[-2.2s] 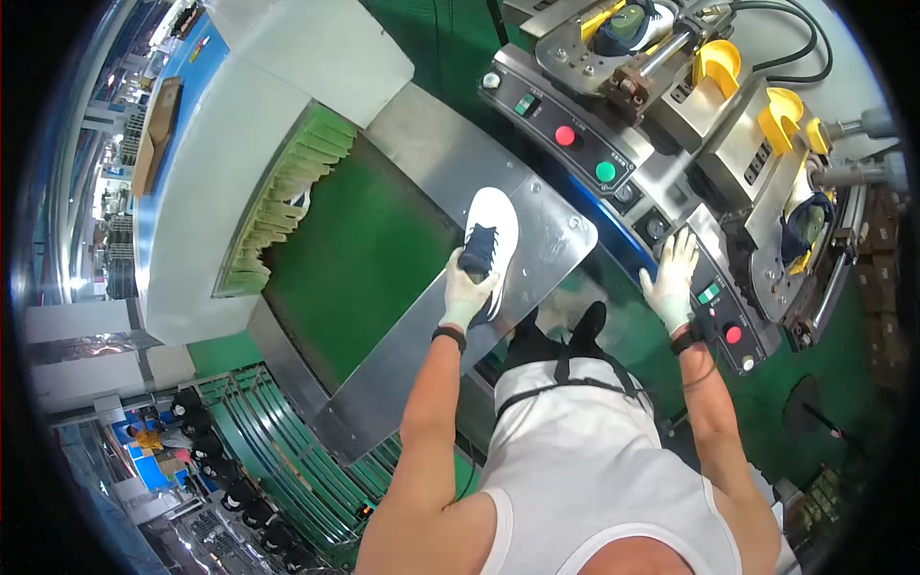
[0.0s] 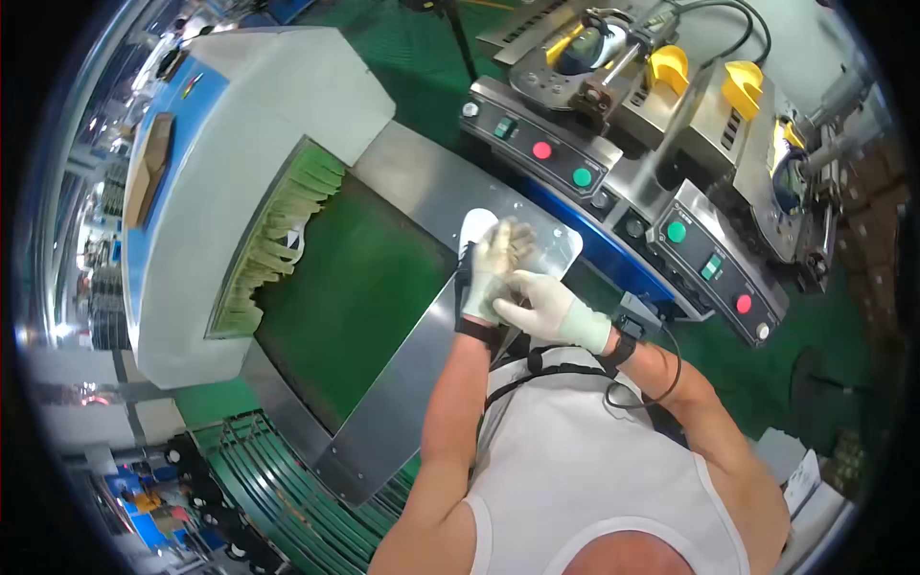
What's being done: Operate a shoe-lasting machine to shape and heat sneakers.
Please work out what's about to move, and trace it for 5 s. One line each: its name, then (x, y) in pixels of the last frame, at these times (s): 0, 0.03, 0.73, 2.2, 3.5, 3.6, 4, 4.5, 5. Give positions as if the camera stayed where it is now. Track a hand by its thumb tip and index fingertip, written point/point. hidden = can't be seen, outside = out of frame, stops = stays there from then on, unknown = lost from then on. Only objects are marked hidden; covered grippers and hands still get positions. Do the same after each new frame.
white and navy sneaker: (293, 241) (293, 241) (293, 241) (293, 241) (292, 218) (291, 219) (314, 235) (335, 251) (337, 255)
left hand: (501, 227)/(514, 227) (493, 215)/(506, 215) (484, 188)/(492, 185) (506, 226)/(516, 211) (313, 237)/(299, 226) (311, 235)/(299, 227) (340, 258)/(321, 262) (366, 292)/(352, 273) (358, 282)/(356, 277)
right hand: (501, 303)/(510, 301) (500, 309)/(508, 306) (493, 339)/(499, 312) (512, 364)/(511, 355) (659, 465)/(659, 473) (653, 464)/(652, 471) (622, 406)/(620, 410) (584, 338)/(589, 334) (439, 311)/(449, 291)

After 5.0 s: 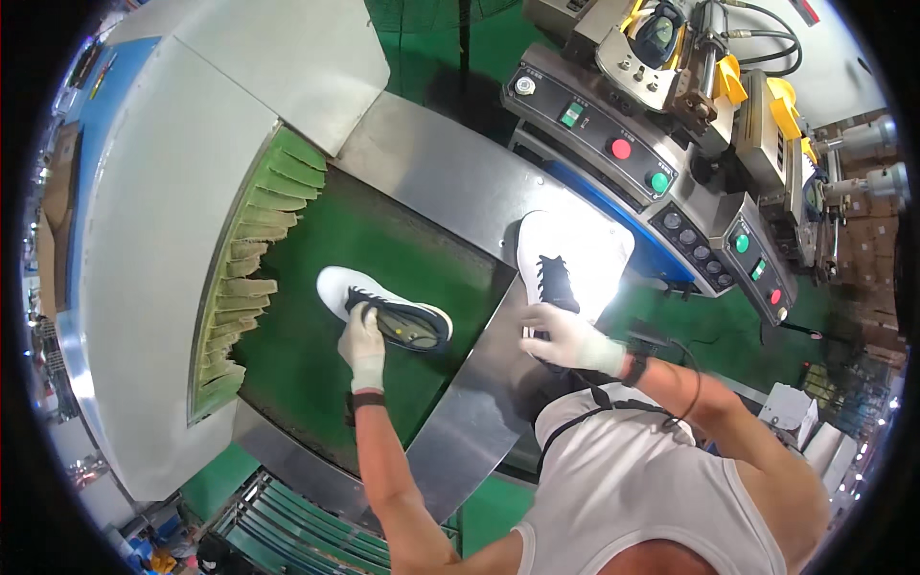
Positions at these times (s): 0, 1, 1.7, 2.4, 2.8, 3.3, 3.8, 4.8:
white and navy sneaker: (384, 309) (744, 190) (771, 193) (817, 126) (715, 13) (664, 25) (669, 13) (669, 24)
white and navy sneaker: (658, 34) (658, 34) (641, 36) (685, 85) (505, 343) (500, 348) (497, 359) (487, 353)
left hand: (373, 311)/(366, 304) (646, 54)/(631, 19) (656, 12)/(639, 12) (669, 81)/(638, 105) (487, 348)/(485, 349) (499, 392)/(493, 387) (503, 381)/(499, 377) (487, 375)/(482, 372)
right hand: (526, 346)/(522, 315) (744, 232)/(707, 203) (777, 251)/(756, 222) (784, 150)/(763, 131) outside (602, 15)/(602, 17) (674, 2)/(670, 6) (640, 16)/(659, 15)

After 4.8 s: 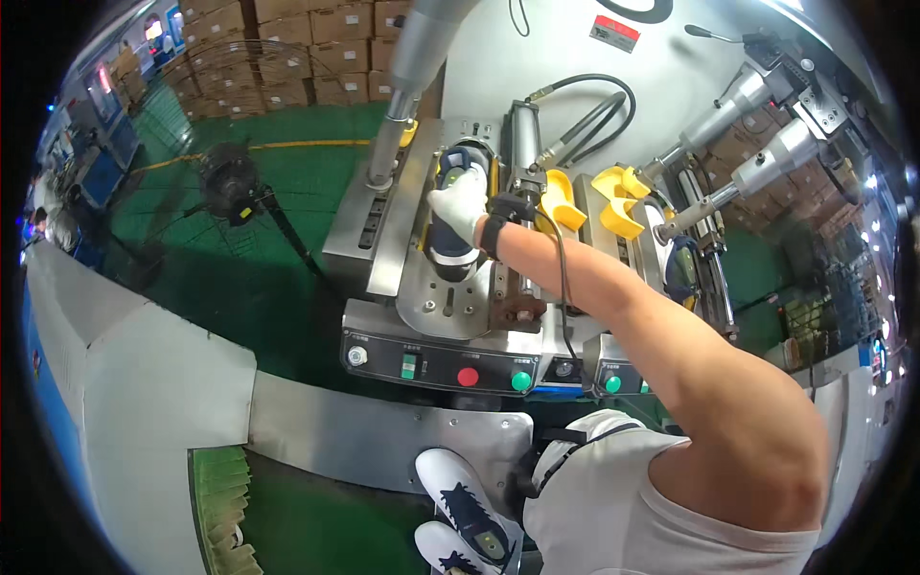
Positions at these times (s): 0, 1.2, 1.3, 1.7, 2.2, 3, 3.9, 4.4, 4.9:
white and navy sneaker: (448, 552) (451, 554) (457, 557) (462, 564) (468, 572) (460, 568) outside stops
left hand: (455, 571)/(452, 567) (452, 564)/(448, 563) (452, 567)/(451, 566) (449, 568)/(444, 566) outside/(442, 572) (449, 572)/(445, 567) outside outside outside
right hand: (435, 201)/(457, 177) (437, 207)/(463, 175) (423, 248)/(436, 214) (482, 435)/(464, 396) (541, 447)/(527, 414) (578, 458)/(576, 437) (467, 502)/(454, 488) (485, 503)/(472, 497) (487, 509)/(472, 503)

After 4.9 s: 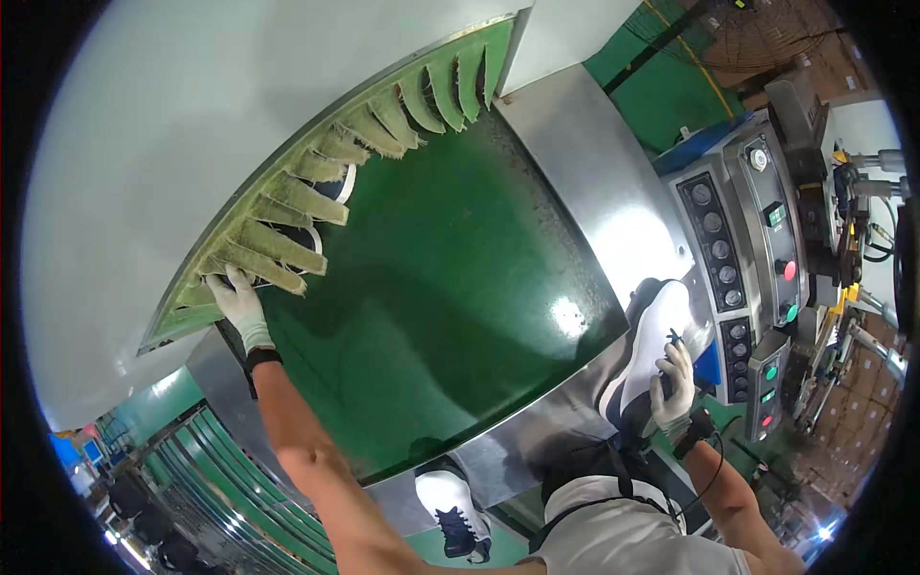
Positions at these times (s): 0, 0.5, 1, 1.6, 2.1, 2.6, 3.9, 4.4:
white and navy sneaker: (647, 359) (648, 360) (647, 357) (650, 356) (644, 358) (637, 341) (609, 337) (609, 337)
white and navy sneaker: (280, 252) (319, 313) (347, 355) (324, 298) (321, 305) (489, 371) (799, 431) (786, 466)
left hand: (229, 262)/(217, 258) (242, 311)/(246, 299) (331, 342)/(311, 335) (264, 280)/(273, 275) (284, 307)/(266, 299) (336, 308)/(320, 292) (806, 450)/(819, 446) (822, 349)/(829, 326)
right hand: (659, 380)/(662, 364) (655, 376)/(660, 361) (651, 371)/(657, 358) (656, 373)/(662, 360) (645, 380)/(652, 369) (622, 371)/(629, 363) (774, 437)/(776, 417) (762, 495)/(760, 468)

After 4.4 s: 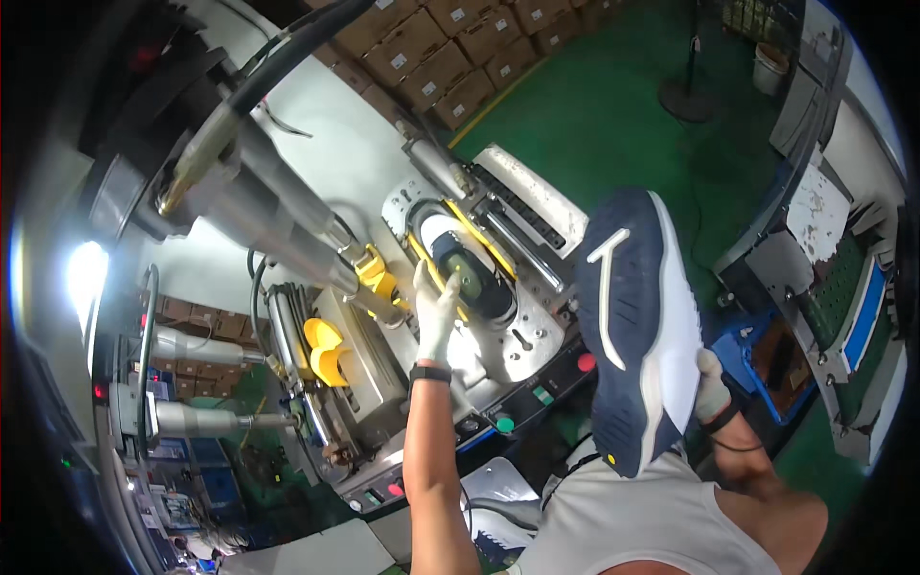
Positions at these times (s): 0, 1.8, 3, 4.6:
white and navy sneaker: (466, 269) (498, 518) (488, 512) (485, 515)
white and navy sneaker: (640, 331) (444, 271) (419, 286) (395, 318)
left hand: (453, 275)/(424, 261) (483, 521)/(486, 516) (503, 521)/(479, 527) (512, 563)/(493, 573)
right hand: (705, 349)/(660, 342) (435, 253)/(437, 226) (435, 268)/(430, 244) (535, 482)/(525, 455)

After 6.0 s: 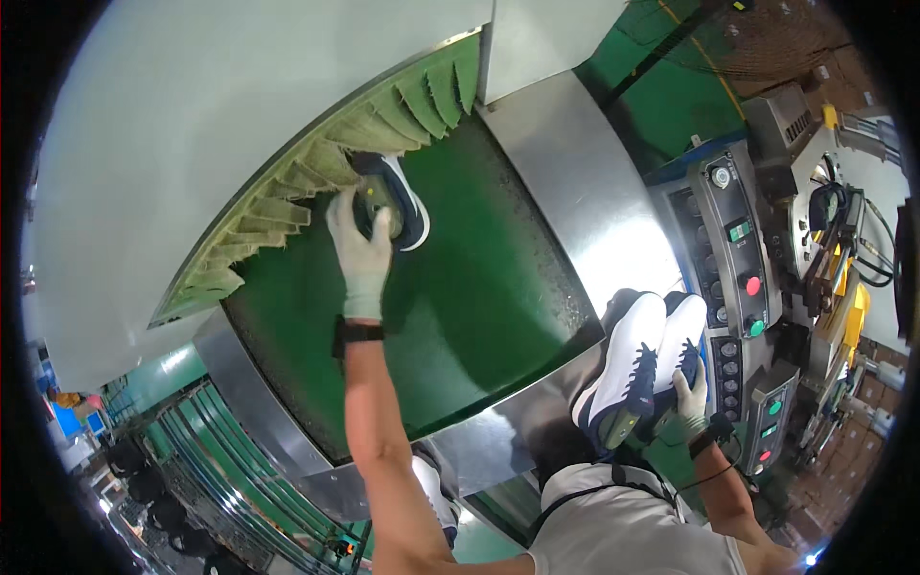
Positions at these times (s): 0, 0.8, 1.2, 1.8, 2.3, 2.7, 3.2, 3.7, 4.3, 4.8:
white and navy sneaker: (829, 206) (829, 206) (829, 206) (829, 206) (829, 206) (829, 206) (803, 183) (846, 209) (678, 370) (563, 418)
white and navy sneaker: (388, 198) (418, 241) (482, 314) (549, 348) (746, 377) (828, 372) (817, 386) (822, 389) (814, 369) (836, 354)
left hand: (382, 209)/(353, 192) (393, 230)/(391, 223) (502, 325)/(489, 319) (523, 353)/(504, 325) (687, 404)/(657, 353) (831, 277)/(833, 246) (816, 166)/(799, 159) (845, 191)/(834, 185) (645, 376)/(633, 370) (540, 411)/(526, 402)
right hand: (676, 374)/(694, 354) (669, 369)/(690, 350) (498, 387)/(532, 327) (545, 342)/(551, 319) (752, 436)/(759, 381) (814, 405)/(811, 371) (803, 439)/(806, 395) (812, 435)/(806, 396) (821, 412)/(810, 376) (836, 368)/(825, 338)

